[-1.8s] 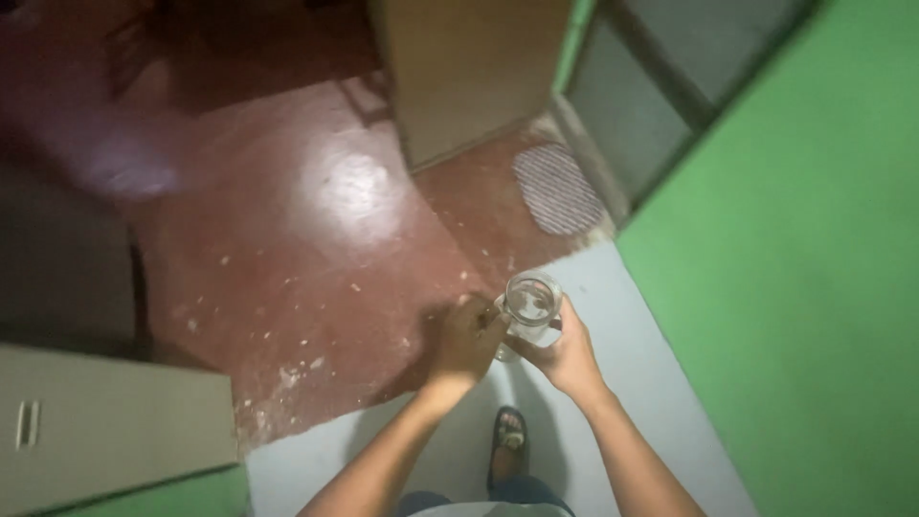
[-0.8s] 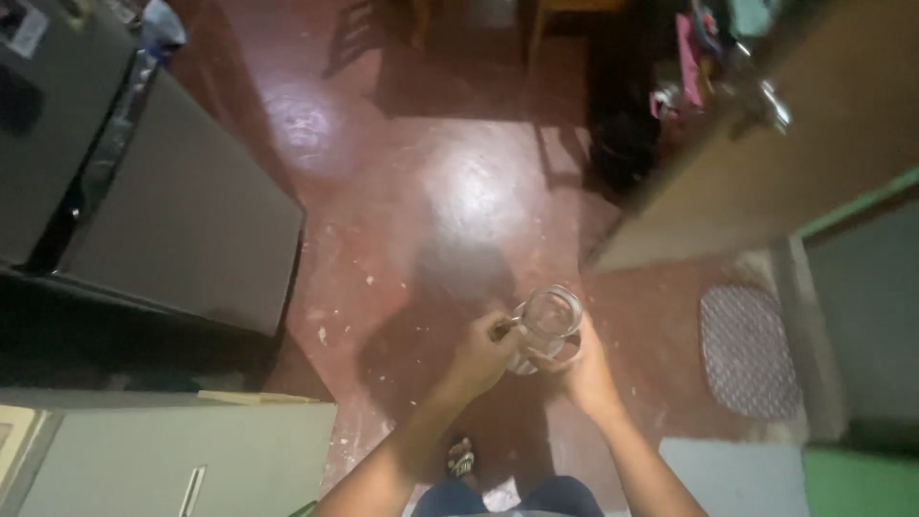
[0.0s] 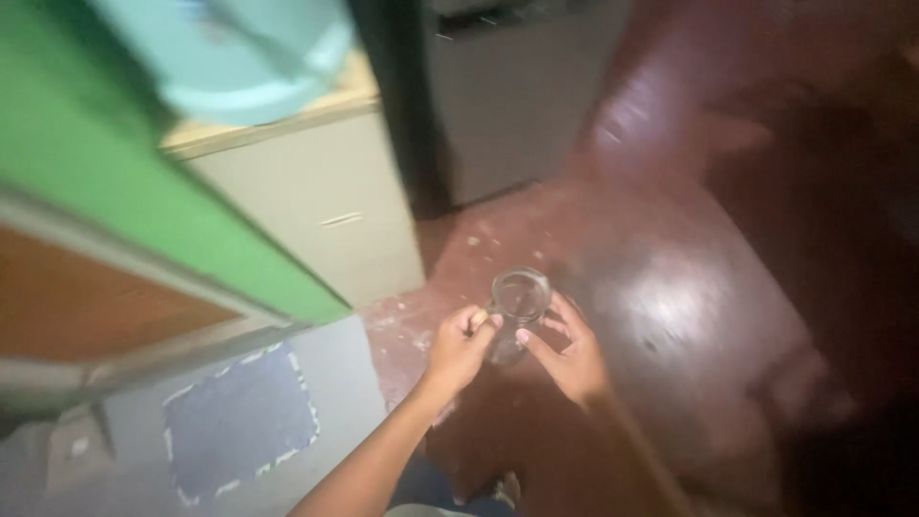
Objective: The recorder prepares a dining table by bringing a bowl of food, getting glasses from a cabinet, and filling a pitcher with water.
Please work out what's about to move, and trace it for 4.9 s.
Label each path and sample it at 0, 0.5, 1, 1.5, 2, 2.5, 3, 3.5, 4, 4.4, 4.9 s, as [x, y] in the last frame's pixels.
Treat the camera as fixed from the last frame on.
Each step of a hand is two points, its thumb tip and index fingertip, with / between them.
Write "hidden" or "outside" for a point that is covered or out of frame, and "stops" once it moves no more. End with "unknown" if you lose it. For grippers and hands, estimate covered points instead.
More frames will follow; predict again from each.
clear glass pitcher: [515, 313] [355, 251] [304, 170] [296, 117] stops
blue dispenser tap lever: hidden [259, 0] [280, 11] [293, 8] [292, 9] [292, 6] stops
left hand: [497, 320]/[480, 338] [338, 254]/[327, 282] [281, 163]/[279, 195] [271, 100]/[278, 130] [274, 95]/[278, 130] [278, 98]/[283, 130] [276, 96]/[286, 125] [278, 97]/[284, 130] stops
right hand: [521, 335]/[542, 286] [382, 234]/[377, 220] outside/[256, 28] outside/[271, 10] outside/[271, 9] outside/[269, 8] outside/[264, 2] outside/[270, 8] stops

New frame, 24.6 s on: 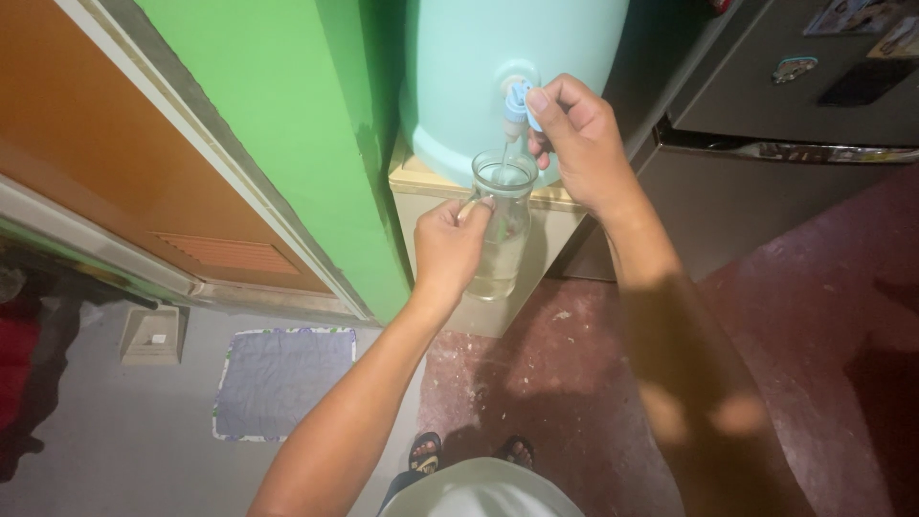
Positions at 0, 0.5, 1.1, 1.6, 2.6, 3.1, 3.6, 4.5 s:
clear glass pitcher: [500, 223] [499, 224] [498, 223] [499, 224] [500, 224] [501, 224] [499, 223] [610, 339]
blue dispenser tap lever: [531, 109] [532, 109] [530, 109] [531, 110] [531, 109] [533, 108] [541, 91] [541, 91]
left hand: [487, 201]/[467, 239] [487, 201]/[467, 240] [486, 200]/[473, 237] [486, 201]/[472, 238] [488, 201]/[471, 239] [488, 201]/[468, 240] [489, 206]/[478, 236] [589, 337]/[572, 351]
right hand: [533, 97]/[532, 121] [533, 98]/[532, 122] [532, 98]/[533, 122] [532, 98]/[531, 122] [531, 97]/[532, 124] [530, 95]/[533, 126] [569, 110]/[553, 138] [584, 383]/[642, 340]

